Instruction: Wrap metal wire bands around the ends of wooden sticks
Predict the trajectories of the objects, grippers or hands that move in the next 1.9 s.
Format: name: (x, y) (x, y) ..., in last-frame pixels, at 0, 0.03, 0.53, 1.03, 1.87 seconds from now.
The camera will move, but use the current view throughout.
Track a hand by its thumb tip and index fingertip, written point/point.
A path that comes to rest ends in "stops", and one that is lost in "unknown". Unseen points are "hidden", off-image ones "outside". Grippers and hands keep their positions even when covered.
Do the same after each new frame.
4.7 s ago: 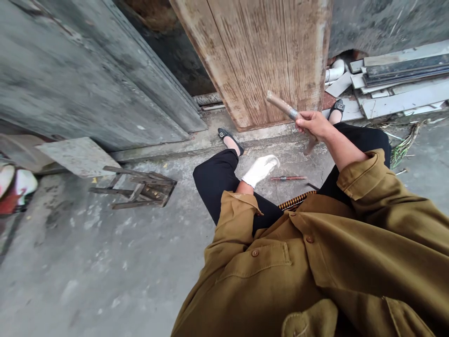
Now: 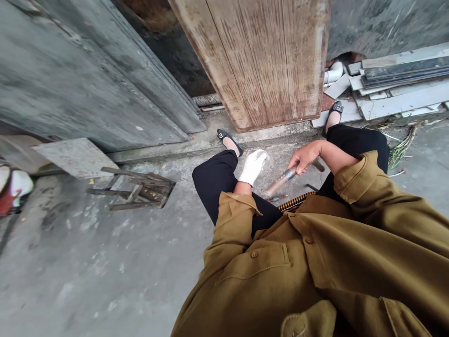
thick crooked wooden stick with wire band: (291, 172) (290, 167) (295, 142) (291, 135) (292, 159)
right hand: (301, 178)/(297, 176) (298, 171)/(295, 169) (296, 148)/(296, 146) (293, 144)/(292, 144) (299, 164)/(294, 163)

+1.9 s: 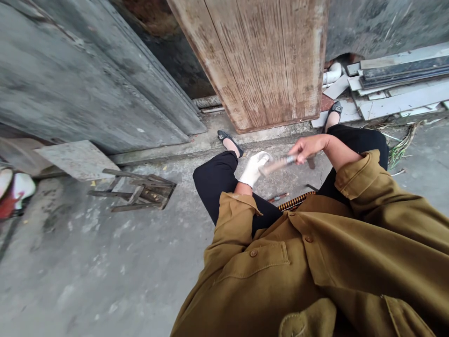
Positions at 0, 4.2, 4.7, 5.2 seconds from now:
thick crooked wooden stick with wire band: (292, 159) (274, 147) (284, 124) (283, 125)
left hand: (273, 156)/(272, 162) (252, 146)/(256, 144) (275, 151)/(278, 152) unknown
right hand: (298, 164)/(294, 163) (279, 148)/(274, 151) (288, 129)/(283, 131) (289, 129)/(283, 132)

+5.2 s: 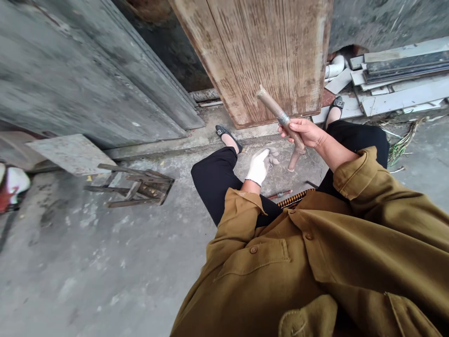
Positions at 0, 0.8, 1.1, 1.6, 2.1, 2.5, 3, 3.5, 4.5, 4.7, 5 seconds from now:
thick crooked wooden stick with wire band: (284, 120) (290, 114) (294, 120) (297, 172) (286, 147) (297, 166) (290, 126) (294, 176) (288, 132) (294, 130) (291, 166)
right hand: (290, 125)/(283, 127) (295, 117)/(289, 120) (290, 125)/(291, 127) (310, 173)/(299, 172) (289, 153)/(287, 149) (307, 169)/(299, 168) (290, 133)/(288, 134) (302, 179)/(301, 175) (287, 142)/(291, 146) (292, 135)/(295, 136) (296, 169)/(297, 167)

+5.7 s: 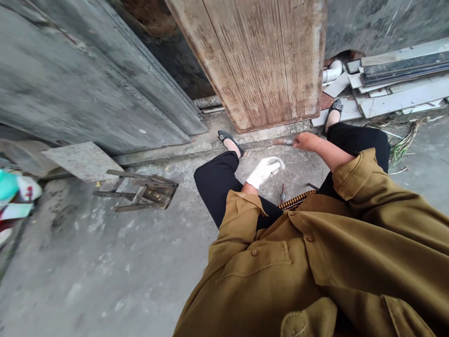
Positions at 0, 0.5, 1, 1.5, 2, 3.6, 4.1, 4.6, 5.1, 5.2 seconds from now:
thick crooked wooden stick with wire band: (293, 142) (287, 139) (292, 174) (293, 123) (287, 153) (286, 144) (286, 150) (290, 133) (287, 127) (291, 128)
thin reddish-brown stick with wire band: (282, 194) (281, 195) (282, 195) (275, 185) (280, 180) (268, 179) (276, 176) (271, 187) (277, 173) (277, 173)
left hand: (283, 164)/(283, 168) (280, 158)/(278, 162) (281, 162)/(278, 166) (286, 166)/(284, 171) (278, 155)/(277, 161) (270, 153)/(272, 157) (269, 156)/(272, 155) (280, 165)/(281, 168) (283, 161)/(283, 166) (284, 165)/(283, 169)
right hand: (294, 149)/(297, 147) (288, 147)/(292, 149) (299, 176)/(300, 172) (292, 128)/(294, 132) (294, 164)/(295, 161) (296, 150)/(293, 152) (294, 152)/(286, 160) (286, 138)/(291, 141) (286, 133)/(291, 137) (289, 135)/(293, 137)

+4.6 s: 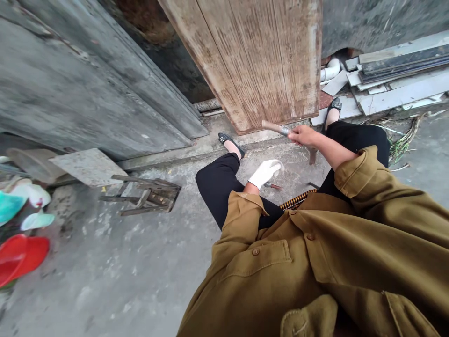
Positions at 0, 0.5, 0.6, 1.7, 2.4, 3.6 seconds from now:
thick crooked wooden stick with wire band: (289, 133) (286, 127) (291, 128) (287, 129) (290, 126) (293, 169)
thin reddish-brown stick with wire band: (272, 186) (277, 173) (278, 173) (282, 173) (273, 191) (272, 194)
right hand: (285, 137)/(290, 141) (285, 132)/(290, 137) (289, 134)/(293, 136) (284, 133)/(291, 136) (287, 132)/(293, 135) (300, 172)/(301, 168)

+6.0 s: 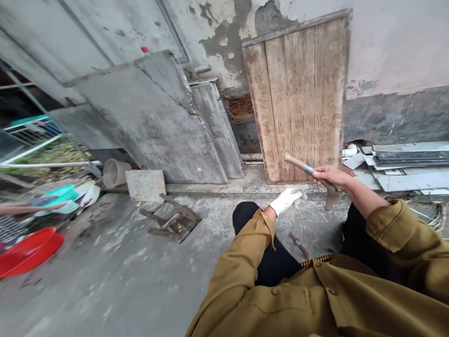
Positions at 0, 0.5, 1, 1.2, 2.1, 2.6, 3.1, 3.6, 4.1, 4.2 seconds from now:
thick crooked wooden stick with wire band: (311, 170) (307, 195) (305, 160) (309, 178) (316, 197) (309, 164) (328, 148) (318, 155) (317, 157) (315, 165)
thin reddish-brown stick with wire band: (299, 245) (290, 204) (283, 201) (296, 205) (295, 197) (305, 195) (302, 180) (295, 197) (307, 215) (302, 218)
left hand: (305, 192)/(306, 198) (297, 187)/(294, 191) (296, 182)/(297, 187) (298, 188)/(298, 192) (303, 184)/(302, 189) (301, 189)/(303, 188) (290, 172)/(289, 166) (290, 173)/(285, 171) (307, 181)/(308, 185) (307, 183)/(308, 188)
right hand: (311, 175)/(315, 179) (313, 192)/(315, 191) (303, 162)/(308, 168) (312, 185)/(315, 185) (321, 196)/(322, 197) (312, 169)/(309, 172) (328, 146)/(324, 151) (321, 159)/(313, 162) (314, 159)/(314, 164) (313, 169)/(317, 171)

